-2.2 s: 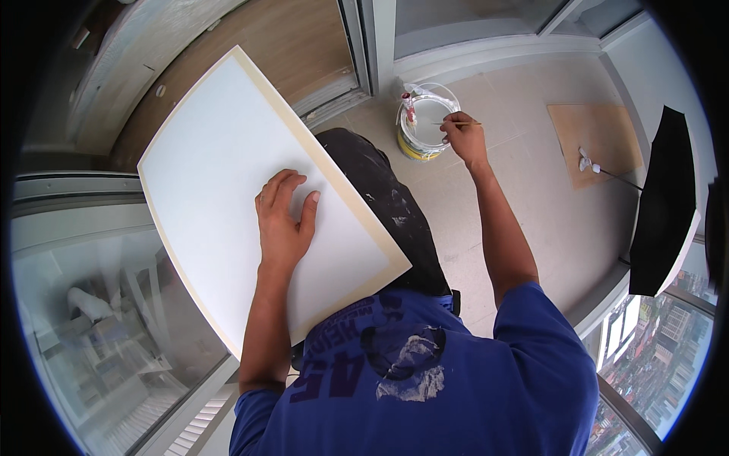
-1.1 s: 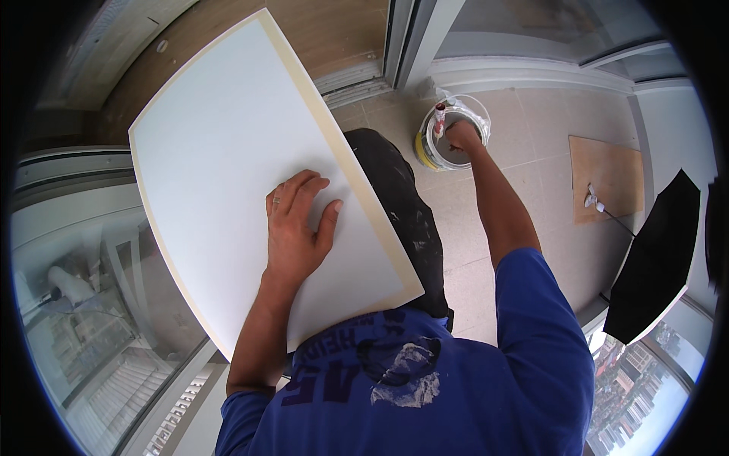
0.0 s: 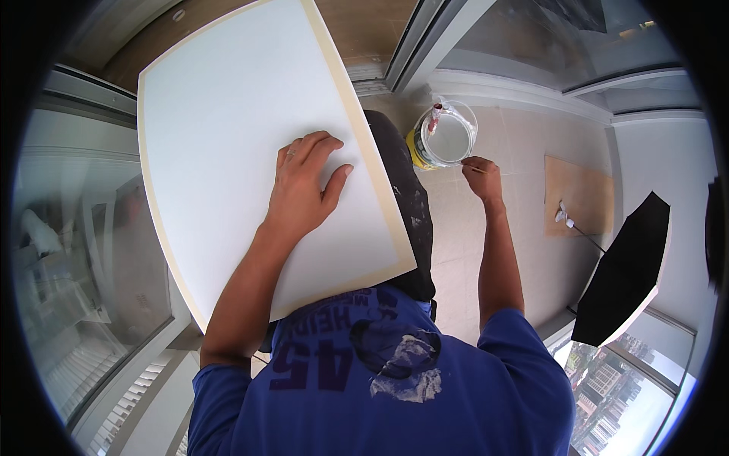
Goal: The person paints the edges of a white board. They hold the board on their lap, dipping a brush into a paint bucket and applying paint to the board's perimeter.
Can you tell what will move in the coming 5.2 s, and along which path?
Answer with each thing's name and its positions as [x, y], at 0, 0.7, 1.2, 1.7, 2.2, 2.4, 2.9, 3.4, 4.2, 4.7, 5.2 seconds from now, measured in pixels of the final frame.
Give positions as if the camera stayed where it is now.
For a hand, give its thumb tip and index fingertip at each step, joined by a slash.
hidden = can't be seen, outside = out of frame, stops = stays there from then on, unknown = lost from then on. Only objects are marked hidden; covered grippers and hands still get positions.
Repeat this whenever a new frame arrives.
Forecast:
thin wooden paintbrush: [469, 166] [496, 193] [468, 239] [463, 238] [460, 237] [462, 241] [461, 238] [459, 229] [459, 231] [459, 245] [459, 235]
white board with taped edges: [264, 155] [265, 176] [264, 180] [262, 185] stops
right hand: [465, 164]/[463, 160] [480, 187]/[476, 181] [437, 235]/[436, 232] [432, 233]/[433, 232] [430, 232]/[430, 230] [430, 237]/[430, 234] [430, 236]/[430, 233] [431, 228]/[430, 225] [428, 230]/[428, 227] [432, 248]/[432, 246] [429, 237]/[429, 235]

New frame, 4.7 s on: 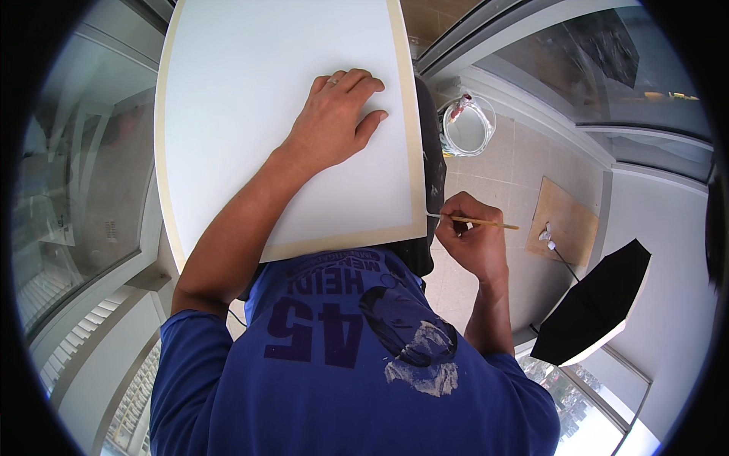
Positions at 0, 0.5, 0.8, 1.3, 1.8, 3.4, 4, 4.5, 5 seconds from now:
right hand: [445, 219]/[446, 216] [445, 207]/[446, 204] [446, 214]/[446, 212] [447, 199]/[448, 196] [446, 219]/[446, 216] [446, 227]/[446, 226] [445, 219]/[447, 216] [444, 227]/[446, 224] [445, 218]/[447, 214]

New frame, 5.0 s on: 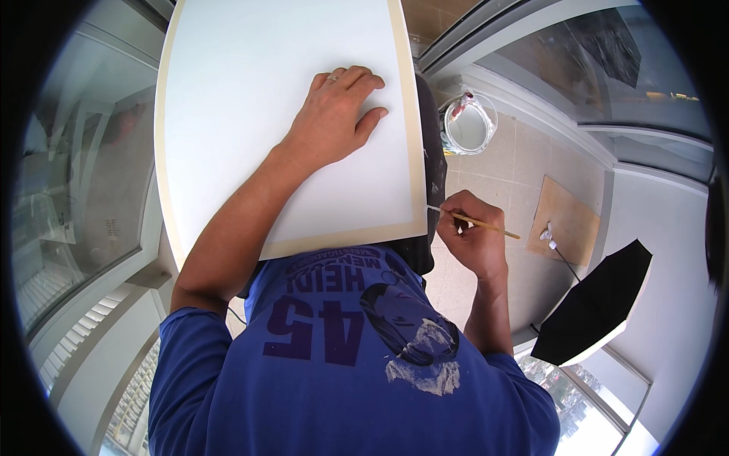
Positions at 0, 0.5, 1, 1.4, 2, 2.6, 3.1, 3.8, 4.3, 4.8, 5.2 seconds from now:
thin wooden paintbrush: [474, 221] [474, 230] [473, 226] [474, 230] [481, 192] [455, 187] [454, 223] [495, 136] [452, 142] [449, 146] [488, 139]
white board with taped edges: [288, 113] [288, 114] [287, 114] [287, 114] [298, 101] [310, 98] [311, 93] [311, 87] [314, 66] [316, 63] [310, 69]
right hand: [445, 216]/[448, 212] [446, 225]/[447, 222] [446, 218]/[448, 214] [446, 222]/[448, 218] [472, 172]/[458, 156] [452, 173]/[438, 151] [454, 211]/[444, 185] [484, 130]/[483, 128] [452, 127]/[449, 131] [449, 129]/[446, 133] [481, 135]/[478, 137]

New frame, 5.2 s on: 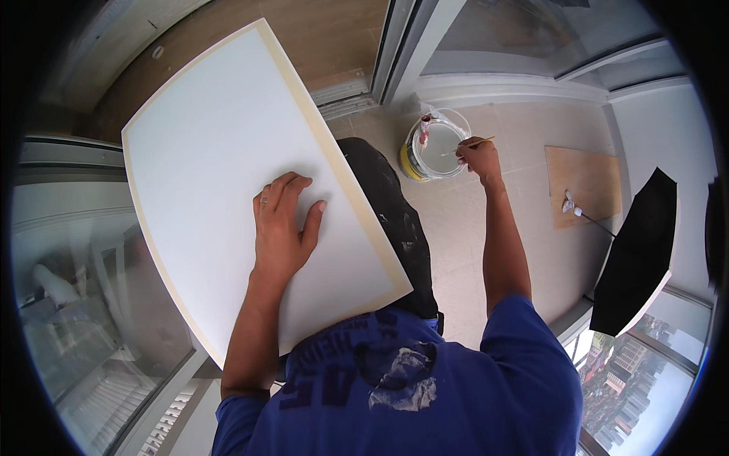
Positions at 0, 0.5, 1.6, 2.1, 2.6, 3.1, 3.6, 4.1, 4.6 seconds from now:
thin wooden paintbrush: [468, 147] [482, 165] [474, 273] [470, 282] [469, 280] [468, 281] [468, 279] [466, 276] [464, 273]
white board with taped edges: [253, 192] [249, 201] [263, 234] stops
right hand: [459, 147]/[458, 148] [474, 162]/[472, 163] [451, 278]/[446, 278] [448, 291]/[443, 288] [447, 288]/[442, 284] [447, 291]/[441, 288] [450, 290]/[443, 289] [444, 286]/[438, 282] [444, 283]/[438, 280]

